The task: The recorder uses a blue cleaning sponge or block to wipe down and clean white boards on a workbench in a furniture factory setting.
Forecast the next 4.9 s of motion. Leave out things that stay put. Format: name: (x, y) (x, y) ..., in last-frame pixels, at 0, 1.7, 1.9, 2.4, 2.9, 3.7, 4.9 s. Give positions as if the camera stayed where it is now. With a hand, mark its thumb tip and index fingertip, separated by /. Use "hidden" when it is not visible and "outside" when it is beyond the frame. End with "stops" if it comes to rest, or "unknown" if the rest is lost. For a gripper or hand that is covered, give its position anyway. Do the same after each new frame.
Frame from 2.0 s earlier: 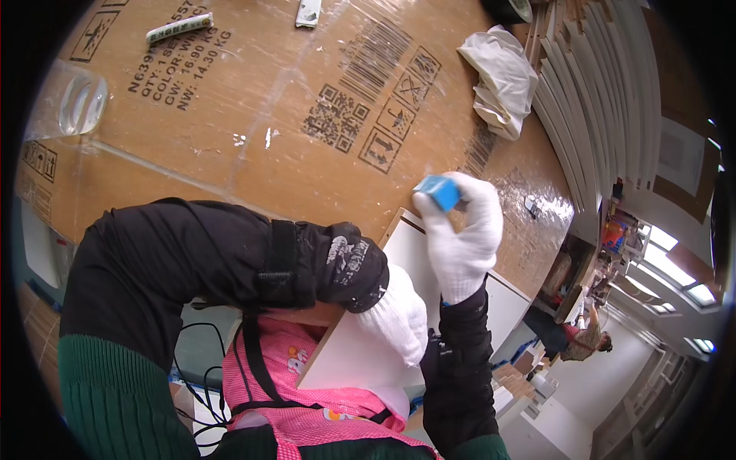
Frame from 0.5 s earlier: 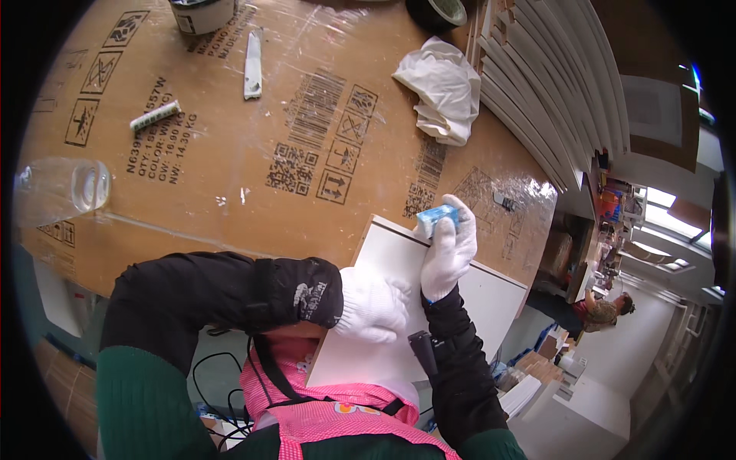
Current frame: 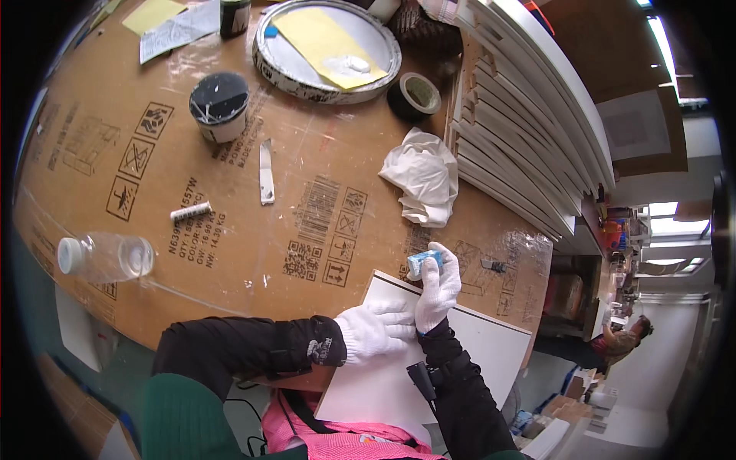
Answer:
small blue sponge block: (424, 263) (393, 60) (380, 65) (388, 71) (436, 119) (402, 246) (409, 239)
white grooved board: (420, 359) (433, 361) (433, 359) (434, 360) (427, 354) (406, 356) (405, 354)
left hand: (380, 353)/(403, 345) (397, 337)/(413, 324) (396, 339)/(412, 325) (396, 338)/(414, 323) (388, 341)/(406, 329) (394, 333)/(406, 324) (393, 332)/(408, 323)
right hand: (432, 258)/(432, 245) (376, 63)/(386, 62) (368, 68)/(383, 66) (390, 56)/(391, 59) (447, 106)/(418, 113) (401, 261)/(403, 229) (403, 253)/(409, 224)

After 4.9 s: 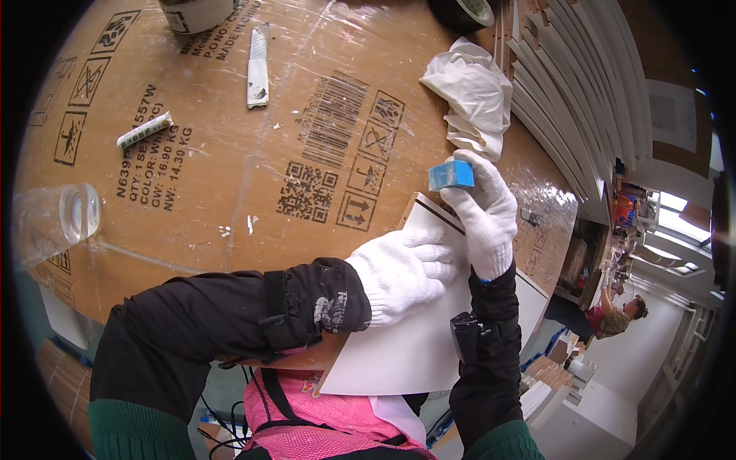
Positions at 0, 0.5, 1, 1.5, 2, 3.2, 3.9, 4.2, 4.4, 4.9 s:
small blue sponge block: (451, 175) (442, 186) (445, 176) (443, 200) (436, 198) (542, 292) (547, 289) (553, 300) (560, 294) (548, 291)
white grooved board: (431, 322) (427, 319) (425, 316) (429, 317) (429, 318) (473, 323) (451, 315) (447, 312) (451, 309) (433, 303)
left hand: (418, 294)/(437, 283) (421, 292)/(441, 278) (421, 292)/(439, 279) (421, 293)/(435, 282) (421, 292)/(436, 282) (406, 300)/(430, 288) (380, 293)/(404, 256) (394, 299)/(411, 236) (401, 294)/(430, 238) (390, 282)/(423, 226)
right hand: (442, 192)/(452, 155) (433, 203)/(446, 171) (436, 196)/(451, 165) (446, 214)/(452, 181) (443, 212)/(445, 184) (543, 288)/(545, 285) (545, 297)/(549, 290) (551, 298)/(553, 296) (561, 297)/(559, 290) (545, 293)/(550, 290)

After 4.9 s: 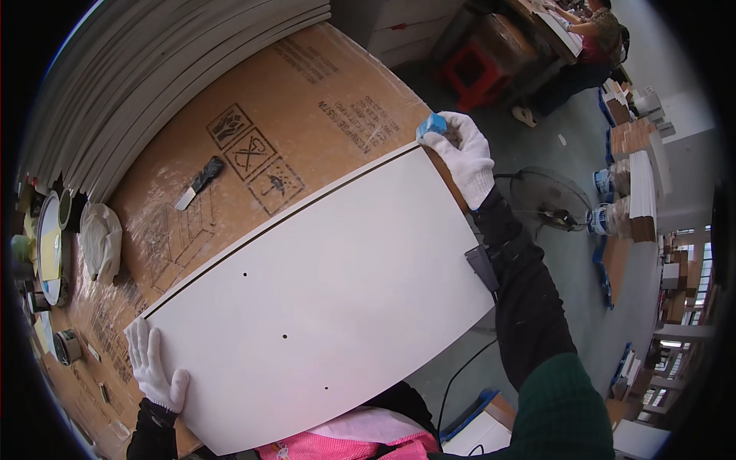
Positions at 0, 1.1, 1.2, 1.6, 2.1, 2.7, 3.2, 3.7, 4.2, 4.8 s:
small blue sponge block: (432, 127) (432, 131) (433, 128) (432, 127) (438, 131) (426, 124) (419, 134) (433, 135) (430, 131) (509, 260)
white grooved board: (305, 313) hidden hidden (305, 314) (306, 315) (306, 316) (306, 315) (308, 314) (305, 310) (300, 295)
right hand: (429, 136)/(436, 121) (426, 140)/(436, 122) (426, 136)/(437, 121) (427, 137)/(436, 122) (429, 138)/(438, 124) (425, 135)/(424, 117) (426, 138)/(425, 128) (429, 137)/(440, 146) (429, 144)/(432, 128) (509, 270)/(509, 250)

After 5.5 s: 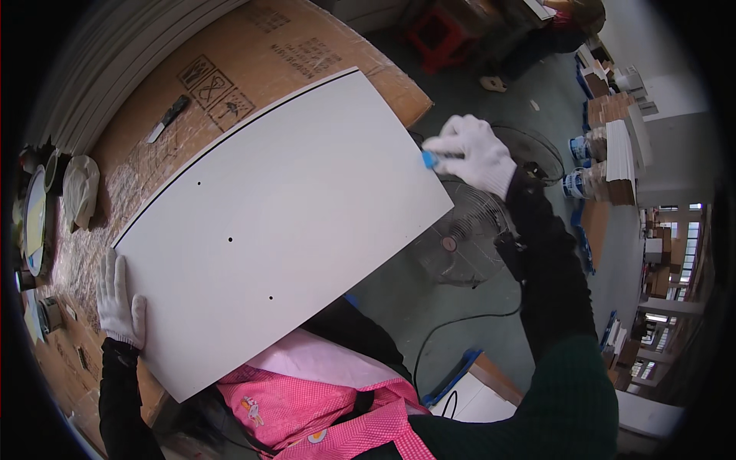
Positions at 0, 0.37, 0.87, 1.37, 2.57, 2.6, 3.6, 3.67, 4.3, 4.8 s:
small blue sponge block: (430, 159) (416, 97) (378, 90) (477, 233) (474, 212) stops
right hand: (444, 169)/(435, 153) (414, 107)/(417, 87) (384, 96)/(390, 86) (478, 246)/(483, 229) (484, 208)/(473, 200) (485, 209)/(472, 202) (457, 209)/(475, 203) stops

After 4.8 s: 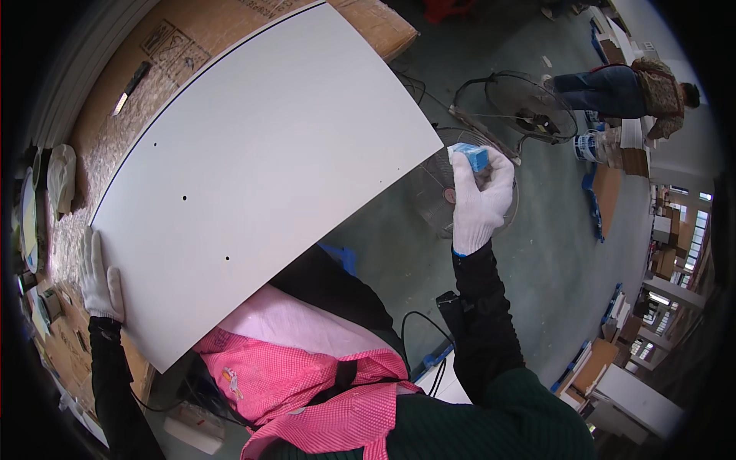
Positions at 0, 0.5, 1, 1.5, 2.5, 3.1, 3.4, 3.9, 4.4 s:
small blue sponge block: (469, 158) (458, 161) (467, 158) (372, 234) (357, 221) (433, 169) (374, 225) (451, 151) (445, 155)
right hand: (456, 154)/(477, 151) (440, 159)/(464, 154) (452, 155)/(474, 153) (359, 240)/(385, 218) (374, 226)/(382, 202) (440, 163)/(435, 160) (382, 224)/(386, 210) (440, 159)/(452, 137) (429, 168)/(442, 152)

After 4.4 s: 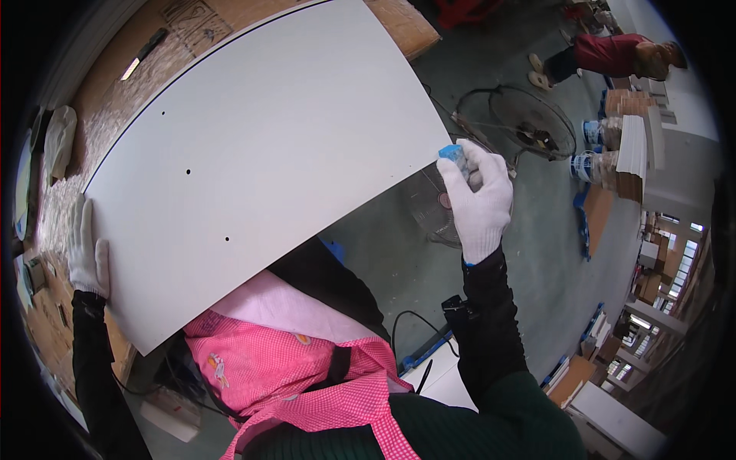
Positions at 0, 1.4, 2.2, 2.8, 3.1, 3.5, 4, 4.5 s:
small blue sponge block: (453, 158) (366, 133) (208, 241) (191, 224) (148, 231) (320, 19) (137, 179) (102, 217)
white grooved board: hidden (186, 182) (234, 130) (213, 147) (241, 128) (204, 156) (202, 156) (209, 138)
right hand: (437, 168)/(450, 154) (384, 118)/(354, 114) (219, 219)/(199, 225) (196, 195)/(176, 212) (165, 221)/(151, 222) (320, 8)/(305, 13) (149, 145)/(134, 166) (98, 195)/(97, 203)

